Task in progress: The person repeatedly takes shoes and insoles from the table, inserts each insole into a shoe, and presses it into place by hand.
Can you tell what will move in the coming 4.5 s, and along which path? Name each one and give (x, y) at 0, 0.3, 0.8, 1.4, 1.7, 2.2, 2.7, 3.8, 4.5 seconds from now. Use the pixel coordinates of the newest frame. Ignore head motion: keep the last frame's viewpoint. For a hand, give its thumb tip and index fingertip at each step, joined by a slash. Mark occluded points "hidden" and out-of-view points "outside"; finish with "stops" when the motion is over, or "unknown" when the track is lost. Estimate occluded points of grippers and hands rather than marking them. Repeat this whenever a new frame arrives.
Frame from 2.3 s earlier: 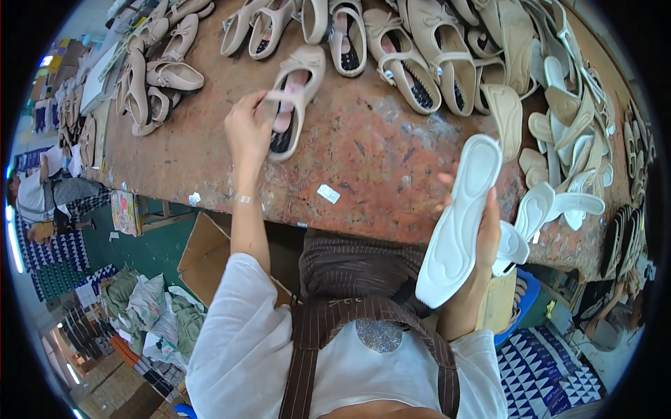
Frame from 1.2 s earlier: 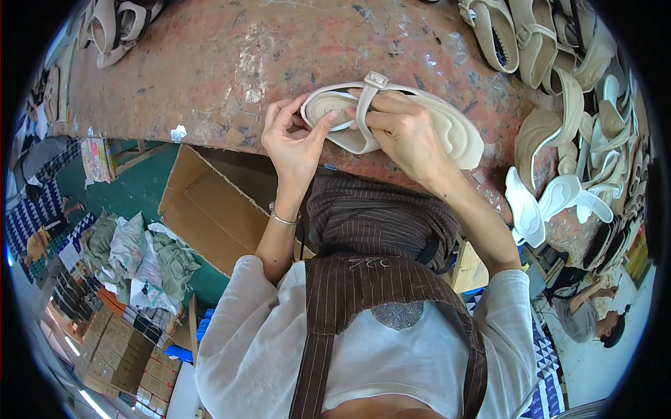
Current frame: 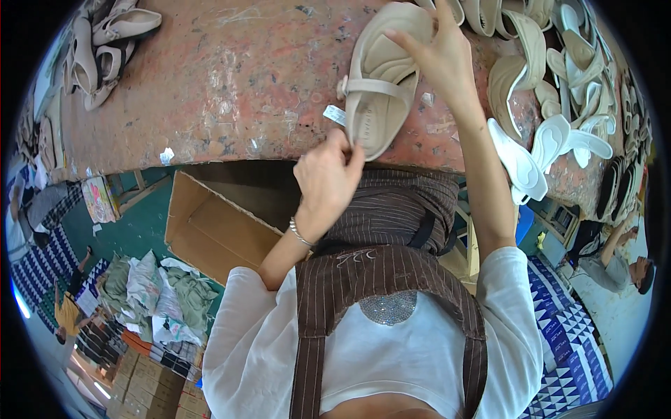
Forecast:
beige Mary Jane shoe with bow: (380, 84) (377, 71) (374, 70) (353, 58) (309, 65) (108, 59) stops
beige Mary Jane shoe with bow: outside outside outside outside outside outside outside outside (416, 131)
beige insole with white underside: (386, 79) (386, 105) hidden hidden hidden hidden hidden hidden hidden
beige insole with white underside: (527, 44) (527, 44) (527, 44) (527, 44) (527, 44) (527, 44) (498, 54) (565, 181) (477, 151)
beige insole with white underside: (517, 160) (517, 160) (517, 160) (517, 160) (517, 160) (469, 108) (339, 27) (492, 69) (492, 69)
left hand: (356, 144)/(341, 153) (393, 159)/(387, 123) (382, 153)/(384, 128) (380, 149)/(377, 120) (326, 144)/(318, 130) (288, 13)/outside (202, 9)/(190, 8) outside (360, 158)/(368, 141)
right hand: (408, 35)/(429, 7) (387, 127)/(381, 112) (378, 81)/(379, 51) (365, 64)/(367, 60) (444, 133)/(433, 113) (456, 121)/(456, 98) (522, 69)/(532, 65) (589, 172)/(585, 158) (477, 171)/(478, 146)

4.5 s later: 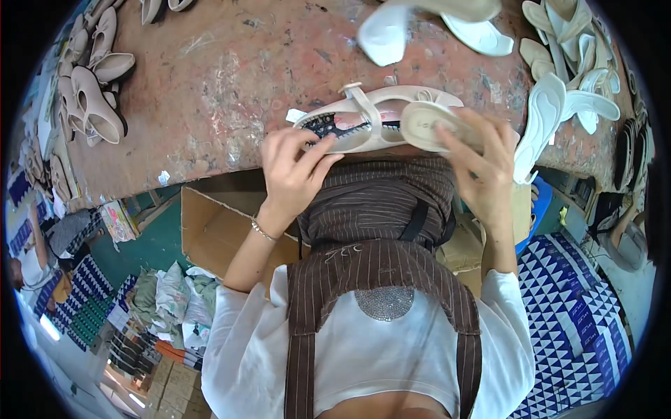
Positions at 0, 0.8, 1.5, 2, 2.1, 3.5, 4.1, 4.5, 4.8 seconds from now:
beige Mary Jane shoe with bow: (372, 119) (362, 119) (368, 122) (413, 103) (418, 102) (416, 77) (52, 74) (62, 54) (62, 54)
beige Mary Jane shoe with bow: outside outside outside outside outside outside outside outside (252, 7)
beige insole with white underside: (451, 130) (381, 120) (388, 123) (422, 97) (433, 98) hidden hidden hidden hidden
beige insole with white underside: (539, 124) (539, 124) (539, 124) (539, 124) (539, 124) (539, 124) (549, 115) (568, 126) (567, 162)
left hand: (330, 156)/(332, 138) (326, 121)/(305, 105) (307, 109)/(306, 107) (373, 148)/(358, 153) (407, 178)/(395, 163) (405, 159)/(409, 131) (69, 95)/(58, 101) outside (211, 31)/(210, 10)
right hand: (457, 152)/(450, 124) (355, 129)/(347, 121) (368, 141)/(347, 126) (447, 57)/(466, 38) (451, 81)/(465, 63) (416, 86)/(419, 82) (515, 127)/(542, 131) (565, 150)/(588, 137) (558, 144)/(548, 127)

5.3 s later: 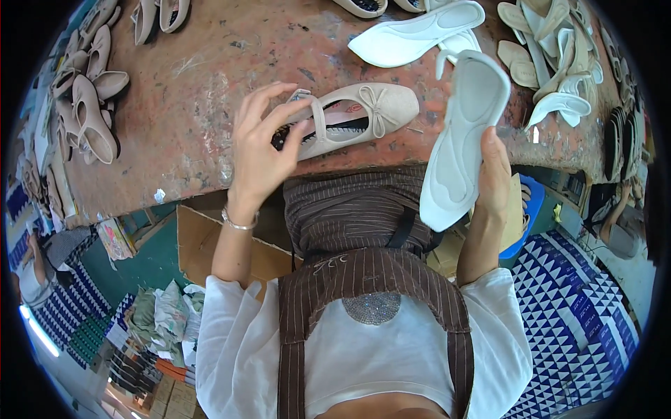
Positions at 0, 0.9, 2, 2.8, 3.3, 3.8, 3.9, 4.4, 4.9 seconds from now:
beige Mary Jane shoe with bow: (346, 118) (334, 122) (322, 118) (334, 118) (383, 112) (384, 94) stops
beige insole with white underside: (464, 141) (456, 118) (330, 118) (337, 119) (389, 108) (379, 97) (378, 105) (387, 92) hidden
left hand: (307, 120)/(312, 99) (164, 175)/(159, 184) (288, 130)/(264, 118) (265, 118)/(264, 121) (386, 194)/(376, 175) (381, 181)/(382, 154) (387, 182)/(388, 154) (389, 181)/(390, 156) (384, 182)/(386, 159)
right hand: (486, 120)/(445, 99) (460, 128)/(451, 102) (321, 125)/(308, 122) (347, 139)/(331, 126) (406, 94)/(422, 70) (391, 117)/(386, 86) (386, 129)/(380, 93) (382, 123)/(386, 83) (376, 110)/(380, 81)

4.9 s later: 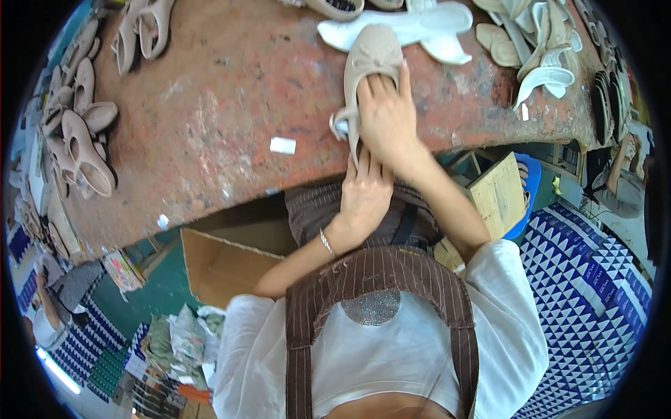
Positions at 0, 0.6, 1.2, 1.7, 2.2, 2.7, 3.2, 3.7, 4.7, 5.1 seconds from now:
beige Mary Jane shoe with bow: (369, 92) (353, 92) (122, 73) stops
beige Mary Jane shoe with bow: (128, 37) (128, 37) (129, 16) (125, 23) (327, 129) (315, 130) (320, 130) (325, 115) (368, 98) (372, 99)
beige insole with white underside: (441, 44) (441, 44) (454, 49) (535, 83) (389, 124) (342, 128) (350, 129) (343, 109) (380, 114) (378, 111)
left hand: (384, 180)/(382, 157) (362, 161)/(354, 149) (152, 23)/(132, 34) (136, 84)/(131, 80) (275, 167)/(251, 153) (282, 140)/(258, 130) (270, 134)/(263, 130) (273, 141)/(273, 142) (380, 167)/(376, 132) (385, 182)/(383, 154)
right hand: (366, 110)/(366, 81) (455, 65)/(445, 50) (466, 28)/(461, 21) (563, 62)/(539, 40) (388, 142)/(372, 129) (312, 135)/(304, 135) (313, 148)/(291, 139) (362, 119)/(348, 112) (390, 122)/(370, 99) (380, 125)/(370, 99)

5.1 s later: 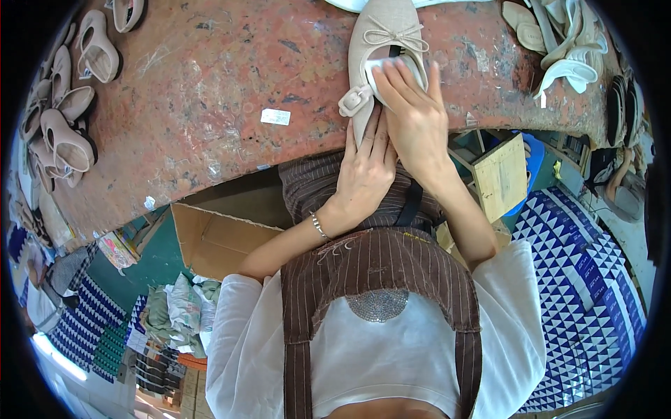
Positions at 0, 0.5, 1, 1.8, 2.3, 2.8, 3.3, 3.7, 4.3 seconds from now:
beige Mary Jane shoe with bow: hidden hidden hidden hidden hidden (342, 93) (326, 94) (328, 94) (336, 96)
beige insole with white underside: hidden hidden hidden hidden hidden (565, 115) (412, 75) (336, 92) (338, 95)
left hand: (389, 157)/(389, 127) (390, 158)/(389, 133) (391, 156)/(389, 131) (52, 136)/(30, 148) unknown
right hand: (389, 97)/(379, 67) (381, 80)/(380, 67) (381, 79)/(376, 53) (473, 6)/(471, 9) unknown

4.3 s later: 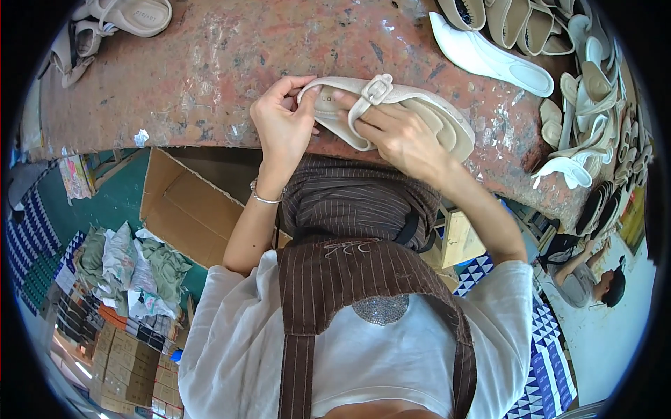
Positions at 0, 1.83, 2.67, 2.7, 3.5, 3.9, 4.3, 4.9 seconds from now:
beige Mary Jane shoe with bow: (377, 111) (409, 82) hidden hidden hidden hidden hidden hidden
beige Mary Jane shoe with bow: outside outside outside outside (441, 51) (384, 118) (386, 108) (382, 111)
beige insole with white underside: (398, 117) (460, 103) hidden hidden hidden hidden hidden hidden
beige insole with white underside: (569, 168) (569, 168) (561, 165) (562, 163) (554, 159) (483, 150) (413, 126) (404, 120)
left hand: (316, 88)/(315, 82) (394, 169)/(406, 144) unknown
right hand: (369, 132)/(346, 114) (424, 116)/(453, 90) (551, 160)/(550, 168) (550, 159)/(549, 166) (543, 128)/(539, 105) (482, 165)/(480, 143) (394, 126)/(388, 118) (377, 126)/(366, 110)

